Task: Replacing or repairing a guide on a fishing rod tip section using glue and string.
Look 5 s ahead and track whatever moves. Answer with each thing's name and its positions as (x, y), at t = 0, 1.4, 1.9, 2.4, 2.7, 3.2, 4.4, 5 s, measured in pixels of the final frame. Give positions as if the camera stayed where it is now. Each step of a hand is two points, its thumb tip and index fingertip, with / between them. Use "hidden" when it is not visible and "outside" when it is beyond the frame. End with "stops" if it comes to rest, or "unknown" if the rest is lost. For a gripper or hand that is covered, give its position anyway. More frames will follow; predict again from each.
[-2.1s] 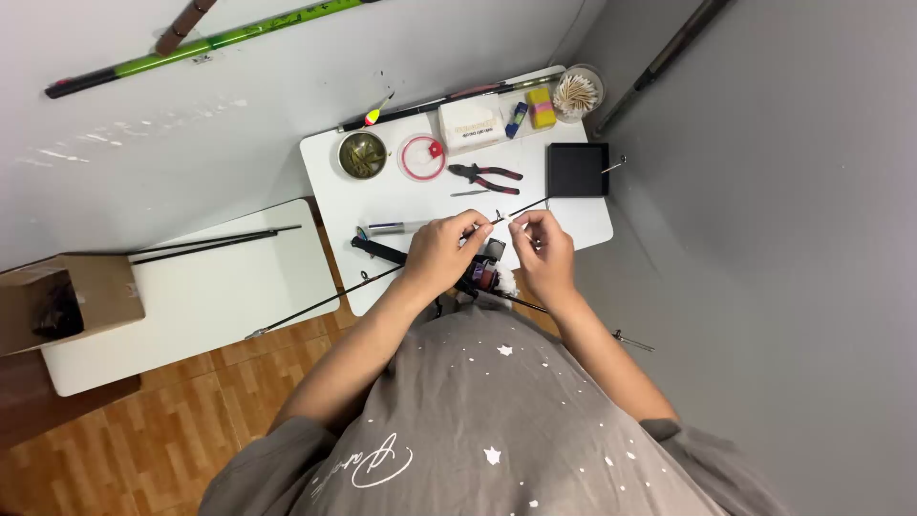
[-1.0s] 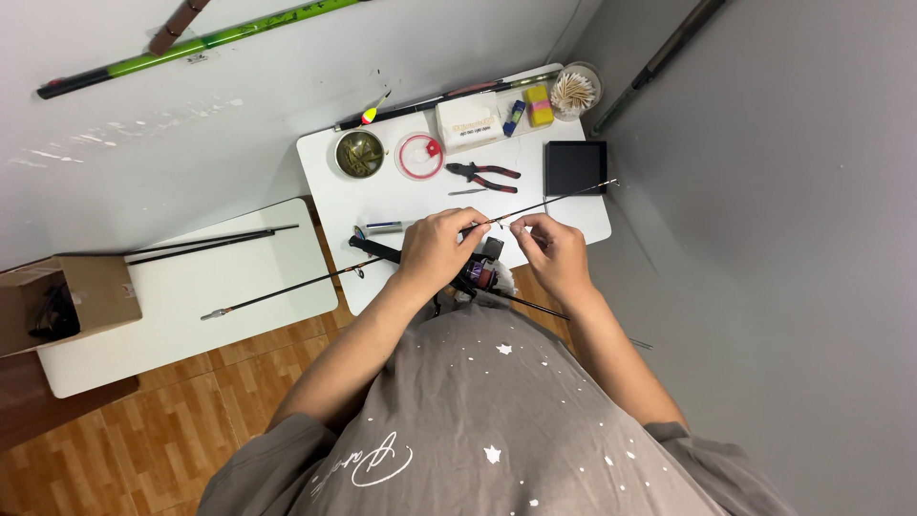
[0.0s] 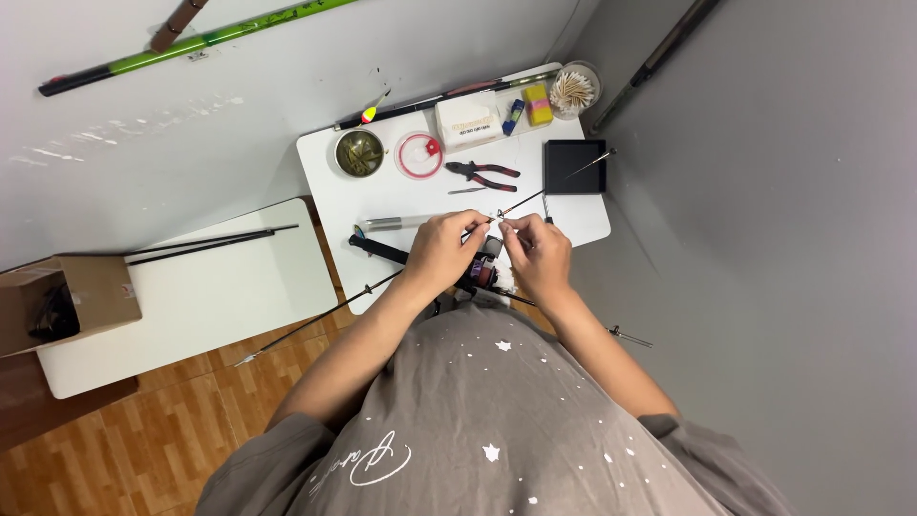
thin black fishing rod tip section: (426, 258) (428, 253) (423, 250) (418, 248) (417, 246) (419, 247) (414, 247) (409, 246)
right hand: (502, 226)/(510, 229) (519, 231)/(518, 234) stops

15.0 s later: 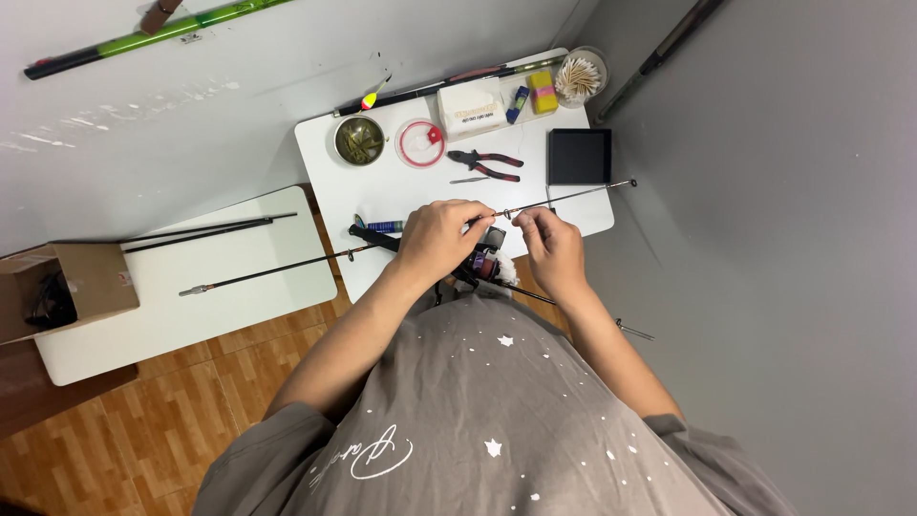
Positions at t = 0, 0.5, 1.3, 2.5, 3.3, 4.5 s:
thin black fishing rod tip section: (411, 235) (405, 236) (400, 238) (407, 236) (362, 223) (361, 297)
cotton swab: (521, 219) (545, 217) (531, 214) (536, 214) (562, 222) (558, 230)
left hand: (492, 219)/(491, 213) (487, 217)/(486, 211) (490, 222)/(492, 216) (481, 214)/(480, 212) (443, 224)/(443, 223) (501, 230)/(523, 223)
right hand: (521, 217)/(518, 222) (549, 209)/(547, 212) (532, 211)/(537, 210) (546, 211)/(544, 200) (550, 216)/(545, 213) (550, 226)/(560, 201)

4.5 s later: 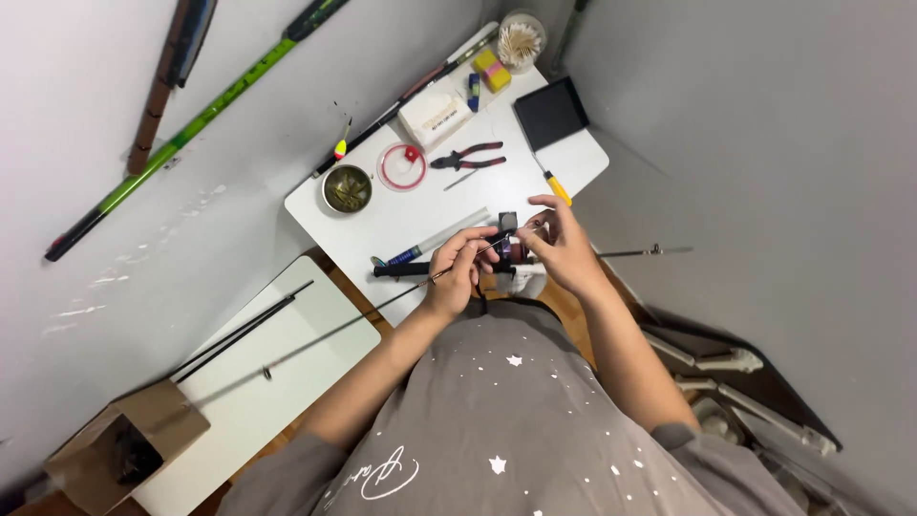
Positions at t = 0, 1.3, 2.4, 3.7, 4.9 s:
cotton swab: (530, 234) (524, 239) (520, 223) (528, 217) (521, 211)
left hand: (472, 242)/(494, 232) (492, 240)/(508, 230) (490, 222)/(496, 250) (494, 208)/(496, 242) (478, 207)/(481, 240)
right hand: (521, 231)/(529, 205) (522, 227)/(518, 240) (515, 221)/(522, 223) (517, 221)/(523, 227) (517, 209)/(525, 214)

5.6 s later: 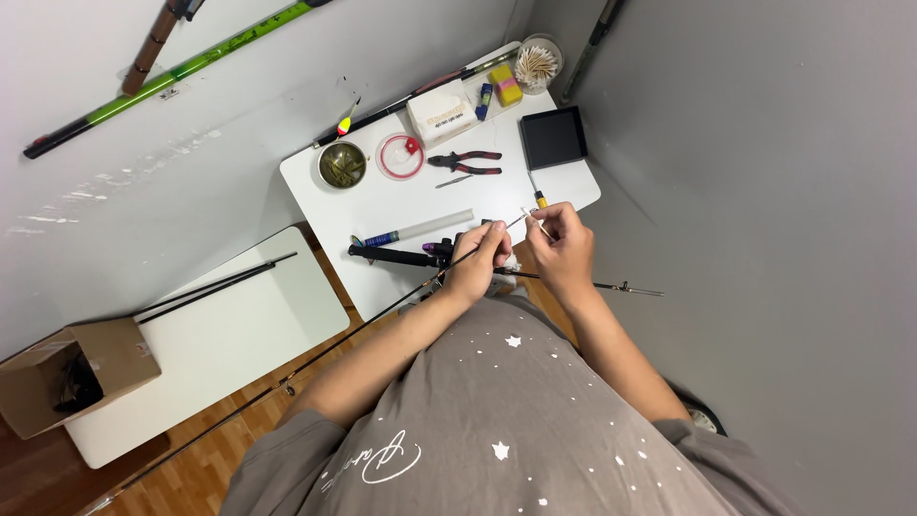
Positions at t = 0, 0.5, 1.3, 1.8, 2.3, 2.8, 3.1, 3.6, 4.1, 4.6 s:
thin black fishing rod tip section: (350, 337) (350, 338) (354, 349) (355, 348) (355, 350) (346, 327) (343, 319) (338, 318) (340, 322) (343, 324)
cotton swab: (539, 225) (541, 226) (548, 225) (550, 227) (551, 228) (552, 227) (556, 226) (560, 227) (558, 228) (550, 231)
right hand: (530, 219)/(538, 220) (532, 221)/(541, 223) (539, 219)/(548, 221) (541, 220)/(549, 223) (544, 220)/(550, 224) (547, 221)/(553, 225) (553, 221)/(557, 225) (556, 224)/(562, 230) (554, 223)/(558, 227) (545, 224)/(553, 229)

